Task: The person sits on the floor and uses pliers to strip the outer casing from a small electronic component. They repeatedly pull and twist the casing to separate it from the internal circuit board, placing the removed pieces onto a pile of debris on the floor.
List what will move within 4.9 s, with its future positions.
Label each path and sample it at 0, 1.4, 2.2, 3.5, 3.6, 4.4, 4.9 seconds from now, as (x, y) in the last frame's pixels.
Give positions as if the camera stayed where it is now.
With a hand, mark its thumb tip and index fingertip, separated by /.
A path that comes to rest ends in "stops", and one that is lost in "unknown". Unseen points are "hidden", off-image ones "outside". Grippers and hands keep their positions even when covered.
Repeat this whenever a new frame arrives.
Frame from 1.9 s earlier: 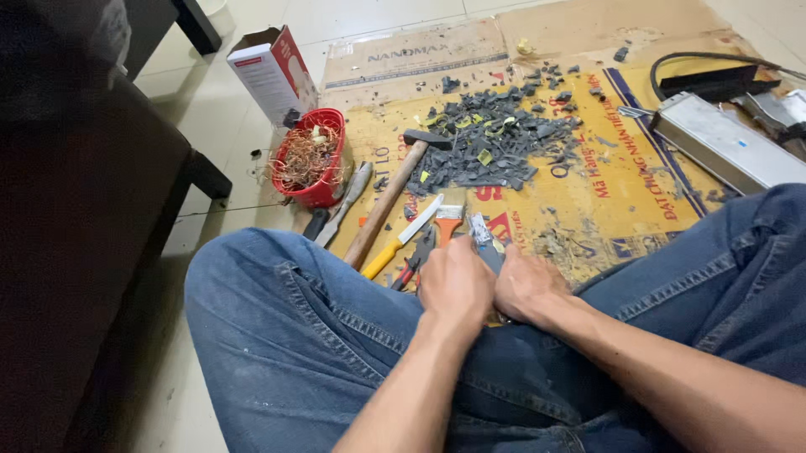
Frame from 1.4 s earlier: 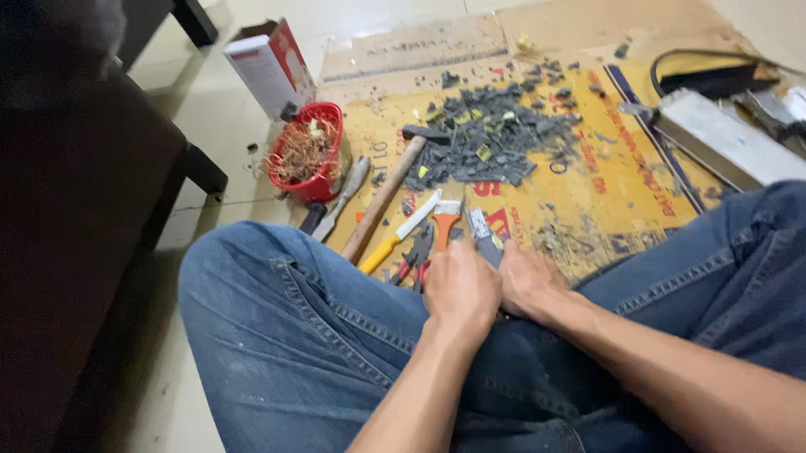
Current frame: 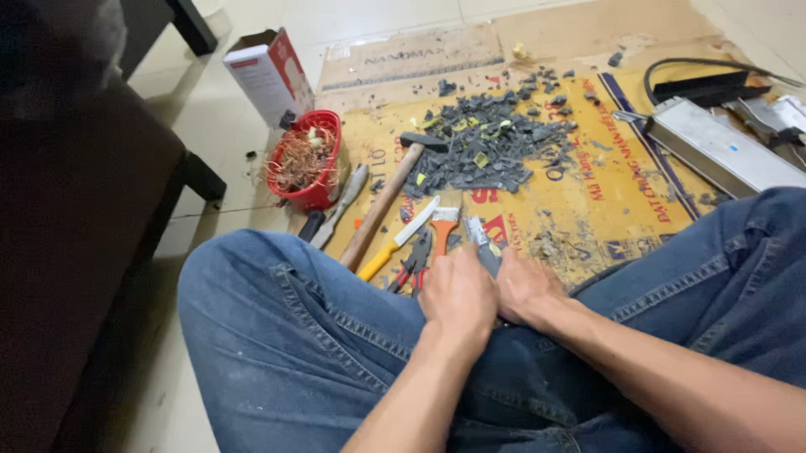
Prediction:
left hand: (471, 269)/(478, 263) (478, 259)/(483, 268) (475, 253)/(479, 265) (475, 267)/(475, 260) (464, 269)/(472, 265) (477, 277)/(485, 267) (476, 279)/(485, 267)

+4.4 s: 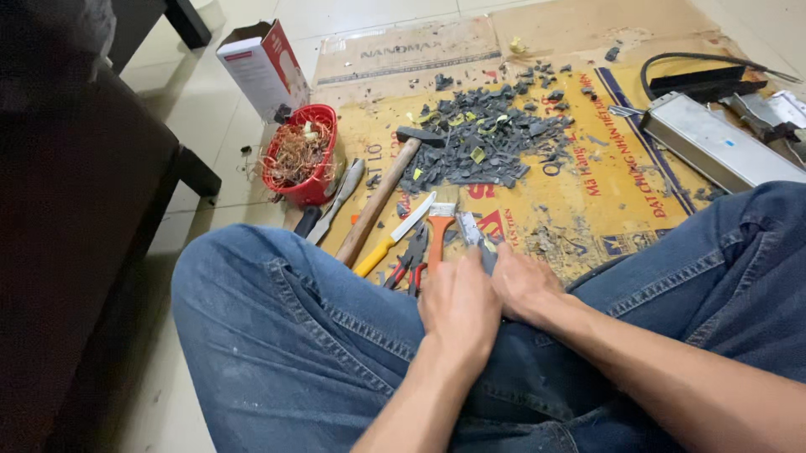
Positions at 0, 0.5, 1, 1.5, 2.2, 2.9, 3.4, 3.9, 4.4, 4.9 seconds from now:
circuit board in grey casing with black cable: (484, 248) (485, 248) (483, 247) (482, 250) (483, 250) (482, 248) (480, 248) (487, 249) (497, 243) (500, 242)
left hand: (474, 273)/(482, 264) (473, 275)/(482, 264) (472, 274)/(483, 262) (473, 275)/(475, 273) (481, 265)/(475, 272) (466, 269)/(473, 261) (455, 245)/(459, 245) (456, 249)/(458, 251) (463, 257)/(453, 262) (470, 270)/(476, 265)
right hand: (503, 259)/(502, 265) (501, 267)/(504, 266) (501, 263)/(502, 264) (501, 251)/(501, 266) (500, 251)/(501, 267) (500, 265)/(503, 264) (486, 269)/(500, 266) (479, 272)/(511, 246) (490, 262)/(529, 246) (498, 275)/(525, 247)

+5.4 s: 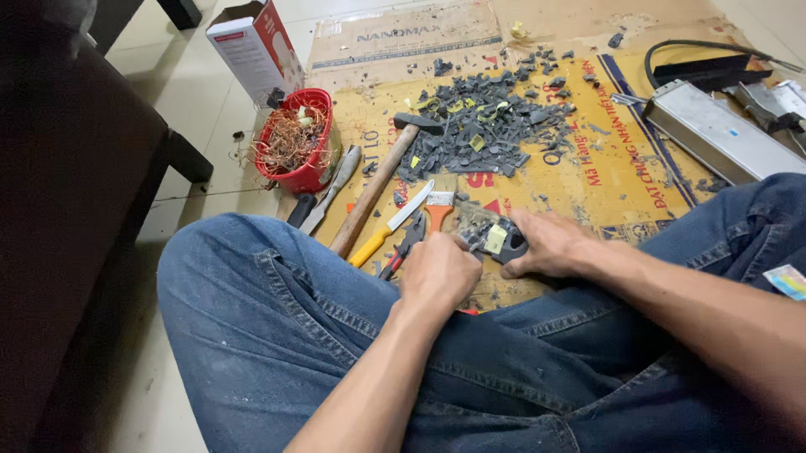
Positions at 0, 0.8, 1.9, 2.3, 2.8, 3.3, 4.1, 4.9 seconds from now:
circuit board in grey casing with black cable: (499, 239) (496, 247) (510, 241) (514, 229) (513, 242) (507, 246) (509, 245) (516, 239)
left hand: (459, 258)/(469, 258) (453, 260)/(454, 276) (478, 269)/(481, 264) (471, 202)/(460, 219) (452, 214)/(455, 222) (461, 234)/(458, 235) (461, 227)/(450, 239) (449, 233)/(448, 232)
right hand: (501, 275)/(516, 236) (502, 282)/(512, 244) (490, 265)/(514, 251) (494, 254)/(517, 235) (490, 253)/(506, 246) (486, 253)/(507, 246) (490, 259)/(507, 252) (492, 244)/(523, 240)

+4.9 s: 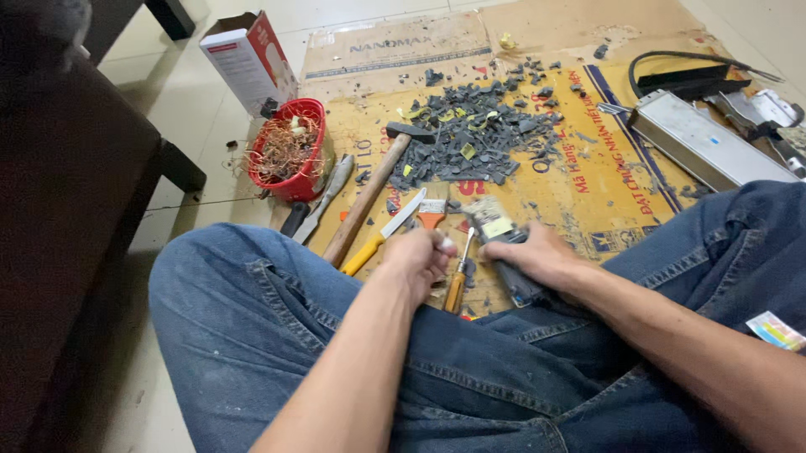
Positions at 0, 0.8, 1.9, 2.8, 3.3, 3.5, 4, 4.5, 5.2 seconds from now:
left hand: (441, 241)/(440, 240) (333, 189)/(320, 196) (465, 263)/(467, 270) (471, 262)/(476, 263) (465, 273)/(471, 273) stops
right hand: (483, 252)/(514, 248) (477, 256)/(510, 252) (491, 274)/(496, 240) (507, 269)/(507, 228) (498, 274)/(516, 233) (494, 265)/(512, 235) stops

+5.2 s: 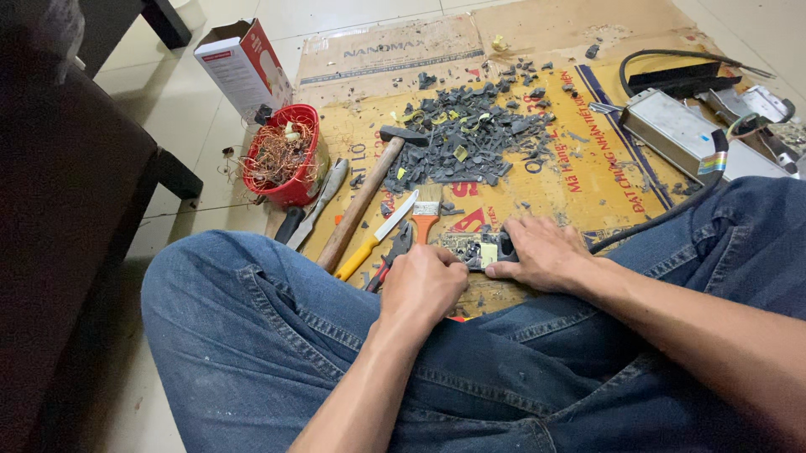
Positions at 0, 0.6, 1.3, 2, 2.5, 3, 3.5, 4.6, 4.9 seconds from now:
circuit board in grey casing with black cable: (495, 252) (494, 249) (476, 248) (493, 250) stops
left hand: (454, 272)/(463, 272) (472, 254)/(462, 250) (516, 263)/(507, 272) (488, 275)/(485, 274) (457, 259)/(470, 258) (470, 283)/(470, 272) (498, 265)/(495, 269) (463, 267)/(470, 273) (463, 271)/(470, 276)
right hand: (485, 270)/(507, 240) (490, 270)/(507, 240) (493, 258)/(505, 236) (491, 267)/(513, 238) (482, 265)/(513, 238) (483, 261)/(513, 238) (501, 261)/(520, 247) (480, 261)/(515, 244) (482, 261)/(515, 243)

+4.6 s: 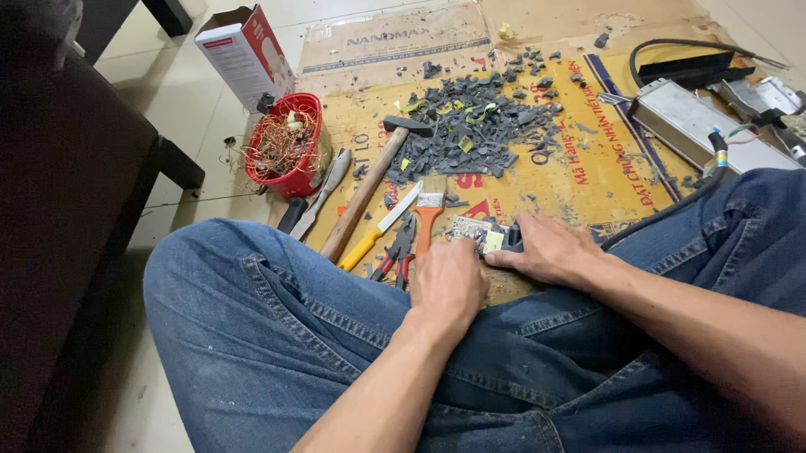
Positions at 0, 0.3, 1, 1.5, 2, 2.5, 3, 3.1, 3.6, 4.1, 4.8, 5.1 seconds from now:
circuit board in grey casing with black cable: (500, 238) (500, 238) (500, 238) (501, 236) (504, 241) (499, 239) (499, 240) (502, 228) (504, 225) (507, 219) (506, 227) (506, 233)
pliers with red and black handles: (399, 250) (399, 250) (399, 250) (399, 250) (399, 250) (399, 250) (402, 243) (403, 242) (405, 236) (436, 218) (447, 235) (446, 234)
paintbrush with orange handle: (428, 213) (428, 213) (428, 213) (428, 213) (428, 213) (428, 213) (428, 213) (428, 213) (428, 213) (444, 200) stops
left hand: (467, 259)/(474, 265) (467, 263)/(474, 268) (472, 260)/(474, 264) (487, 249)/(474, 255) (476, 225)/(477, 230) (470, 262)/(474, 265) (422, 224)/(413, 229) (408, 217)/(396, 216) (406, 250)/(389, 255) (424, 225)/(410, 227) (428, 243)/(419, 231) (423, 242)/(419, 225)
right hand: (484, 253)/(519, 236) (486, 253)/(519, 235) (487, 253)/(519, 234) (490, 255)/(520, 234) (488, 258)/(514, 238) (485, 258)/(517, 239) (482, 255)/(518, 234) (485, 242)/(522, 231) (489, 238)/(525, 226) (487, 231)/(528, 226) (486, 241)/(523, 231) (488, 241)/(523, 234)

